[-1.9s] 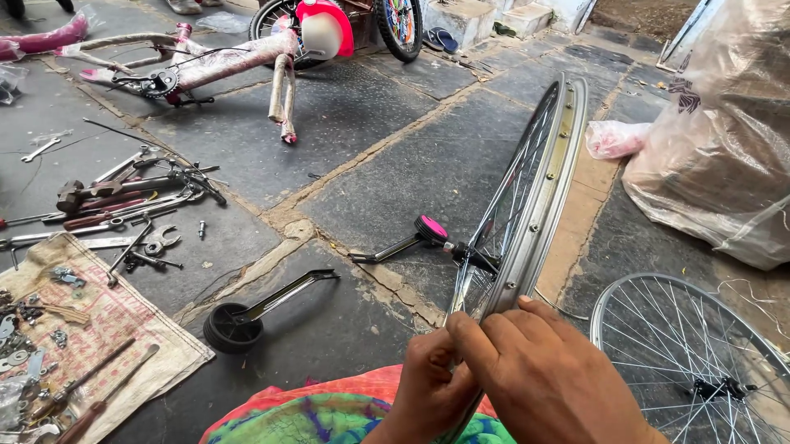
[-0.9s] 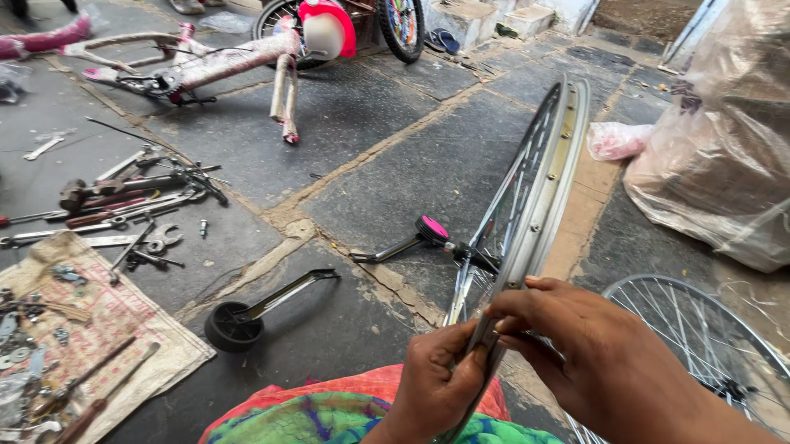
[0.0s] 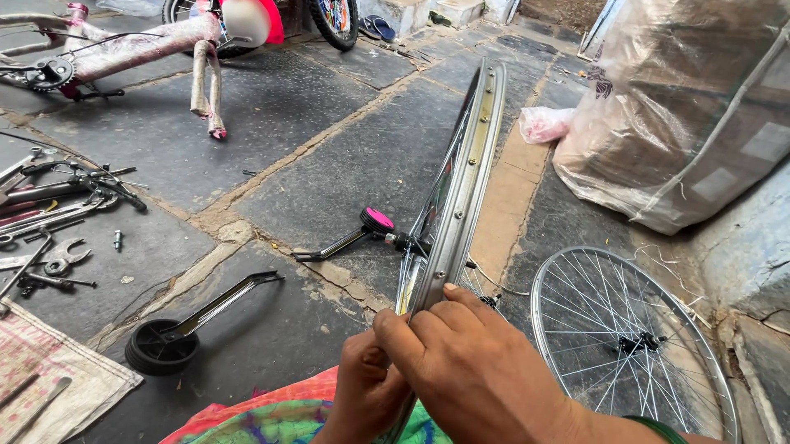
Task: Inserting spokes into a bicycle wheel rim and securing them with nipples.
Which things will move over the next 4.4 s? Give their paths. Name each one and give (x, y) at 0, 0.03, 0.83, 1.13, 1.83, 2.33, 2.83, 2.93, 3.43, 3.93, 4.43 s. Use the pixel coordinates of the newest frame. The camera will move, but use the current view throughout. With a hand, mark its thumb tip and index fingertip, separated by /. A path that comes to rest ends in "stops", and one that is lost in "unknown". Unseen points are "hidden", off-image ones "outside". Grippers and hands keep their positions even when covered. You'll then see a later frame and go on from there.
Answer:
left hand: (420, 349)/(421, 346) (419, 349)/(421, 346) (431, 353)/(432, 325) (430, 346)/(436, 338) (433, 342)/(437, 330) (426, 346)/(432, 350) (429, 348)/(432, 324) (430, 351)/(436, 323) (432, 353)/(434, 315) (440, 354)/(438, 324) (436, 352)/(437, 322)
right hand: (411, 356)/(391, 317) (409, 357)/(390, 317) (422, 347)/(422, 332) (428, 344)/(422, 320) (422, 348)/(417, 329) (441, 355)/(428, 330) (413, 351)/(403, 331) (406, 359)/(398, 331) (426, 344)/(420, 324) (438, 340)/(432, 319) (429, 350)/(420, 316)

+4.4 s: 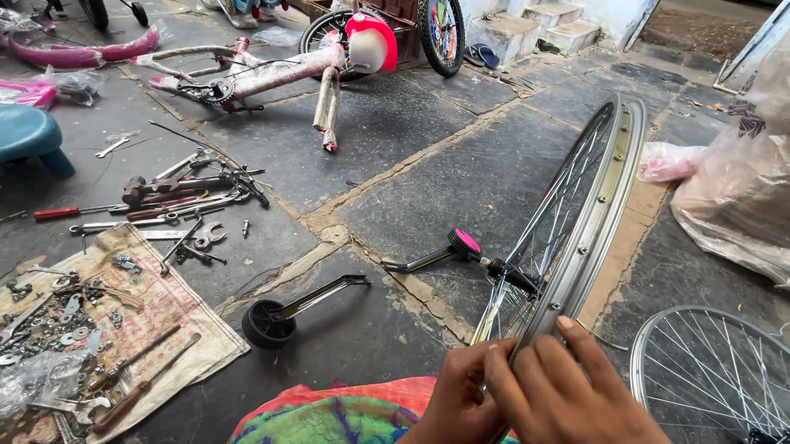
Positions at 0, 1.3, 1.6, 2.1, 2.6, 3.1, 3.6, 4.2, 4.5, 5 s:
silver spoked bicycle wheel: (555, 266) (547, 251) (545, 245) (544, 252) (545, 251) (545, 251) (550, 258) stops
left hand: (525, 382)/(528, 352) (508, 366)/(513, 362) (506, 369)/(511, 360) (492, 366)/(501, 369) (493, 374)/(495, 365) (498, 371)/(505, 379) (503, 385)/(506, 375) (498, 373)/(502, 369) (494, 375)/(496, 373) (491, 383)/(495, 380)
right hand: (518, 379)/(512, 342) (497, 370)/(495, 345) (498, 365)/(494, 347) (499, 363)/(489, 342) (506, 358)/(508, 343) (493, 372)/(497, 355) (498, 362)/(492, 341) (499, 365)/(511, 352) (488, 365)/(494, 346) (504, 360)/(518, 348)

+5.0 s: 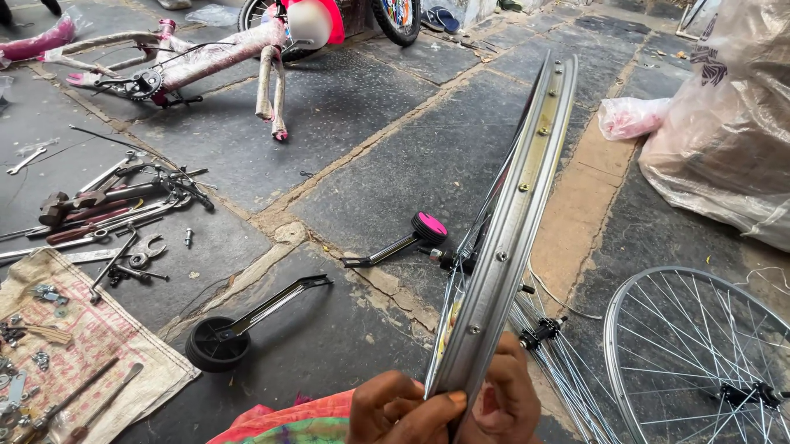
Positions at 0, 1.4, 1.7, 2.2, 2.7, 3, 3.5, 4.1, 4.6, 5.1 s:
silver spoked bicycle wheel: (500, 252) (492, 262) (508, 267) (504, 273) (507, 262) (495, 250) (496, 250) (485, 247) (474, 250) (476, 249)
left hand: (445, 399)/(446, 399) (428, 410)/(406, 391) outside/(409, 422) (446, 399)/(412, 327) (441, 324)/(409, 267) (425, 317)/(390, 262) (426, 329)/(423, 297) (449, 348)/(446, 329) (456, 361)/(453, 337) (445, 351)/(448, 335)
right hand: (449, 380)/(465, 364) (428, 390)/(459, 383) (471, 380)/(468, 361) (493, 322)/(513, 291) (445, 357)/(447, 339) (525, 345)/(528, 336) (525, 362)/(525, 369) (469, 359)/(461, 301) (455, 303)/(456, 280) (464, 315)/(470, 309)

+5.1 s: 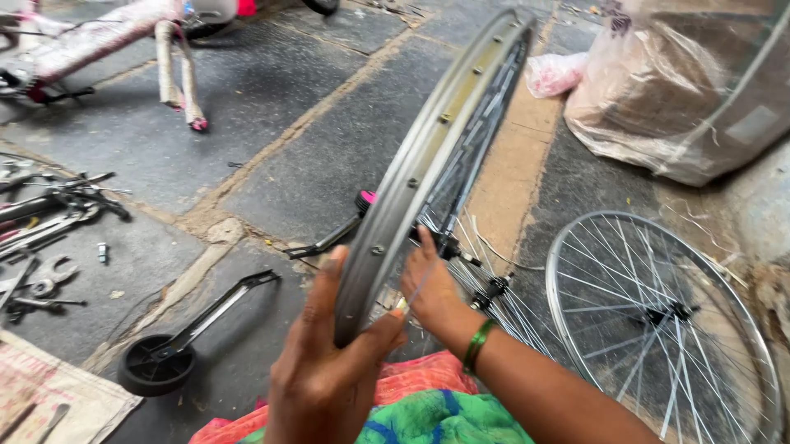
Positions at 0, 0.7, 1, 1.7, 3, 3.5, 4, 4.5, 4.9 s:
silver spoked bicycle wheel: (417, 222) (426, 222) (428, 227) (432, 245) (415, 233) (444, 235) (457, 244) (447, 240) (464, 239)
left hand: (392, 330)/(392, 314) (401, 337)/(402, 317) (392, 361)/(413, 328) (382, 345)/(394, 306) (364, 327)/(391, 289) (390, 334)/(407, 293) (401, 344)/(419, 301) (390, 330)/(408, 289) (401, 338)/(421, 296)
right hand: (416, 289)/(421, 281) (444, 299)/(443, 293) (424, 289)/(420, 282) (413, 311)/(400, 300) (393, 349)/(374, 330) (386, 359)/(382, 350) (401, 356)/(383, 343) (394, 370)/(388, 359) (417, 345)/(408, 333)

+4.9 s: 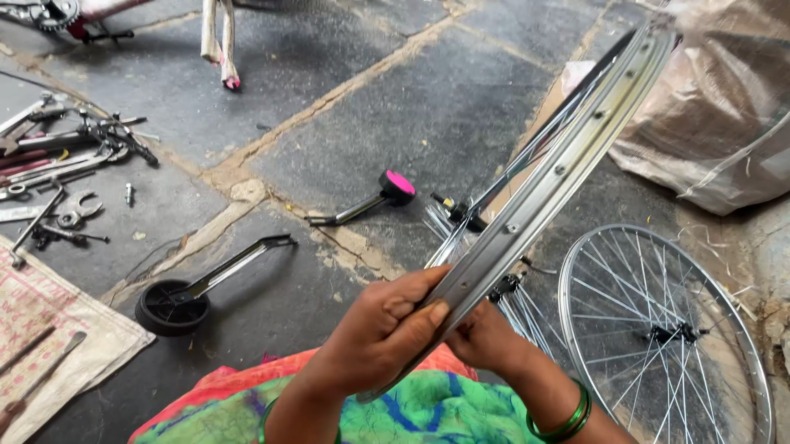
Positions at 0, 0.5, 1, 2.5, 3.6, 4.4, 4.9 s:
silver spoked bicycle wheel: (506, 224) (509, 220) (506, 213) (484, 222) (488, 217) stops
left hand: (442, 310)/(463, 272) (452, 308)/(468, 271) (450, 305)/(466, 266) (456, 305)/(470, 274) (461, 315)/(472, 315) (468, 334)/(463, 313) (459, 335)/(463, 315)
right hand: (437, 324)/(429, 312) (440, 322)/(429, 303) (440, 325)/(429, 299) outside (475, 319)/(445, 272) (439, 325)/(446, 297) (433, 335)/(426, 287)

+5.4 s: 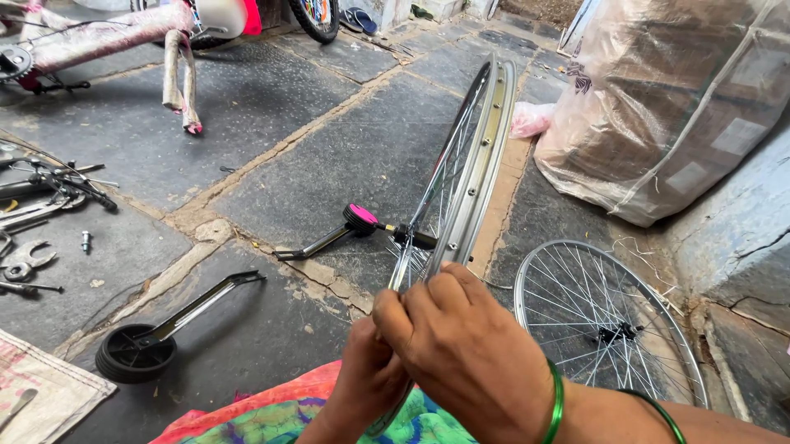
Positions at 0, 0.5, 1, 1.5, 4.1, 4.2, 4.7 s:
silver spoked bicycle wheel: (447, 237) (443, 236) (430, 234) (403, 233) (362, 227) (375, 228) (412, 231)
round metal spoke wrench: hidden hidden hidden hidden outside (630, 405) (505, 326)
left hand: (422, 336)/(417, 333) (428, 311)/(435, 305) (412, 283)/(405, 266) (383, 291)/(383, 272) (289, 320)/(265, 299) (305, 310)/(277, 291) (378, 317)/(353, 287)
right hand: (403, 328)/(396, 294) (445, 320)/(410, 273) (443, 270)/(427, 277) (399, 287)/(382, 269) outside (618, 422)/(638, 396) (494, 345)/(520, 299)

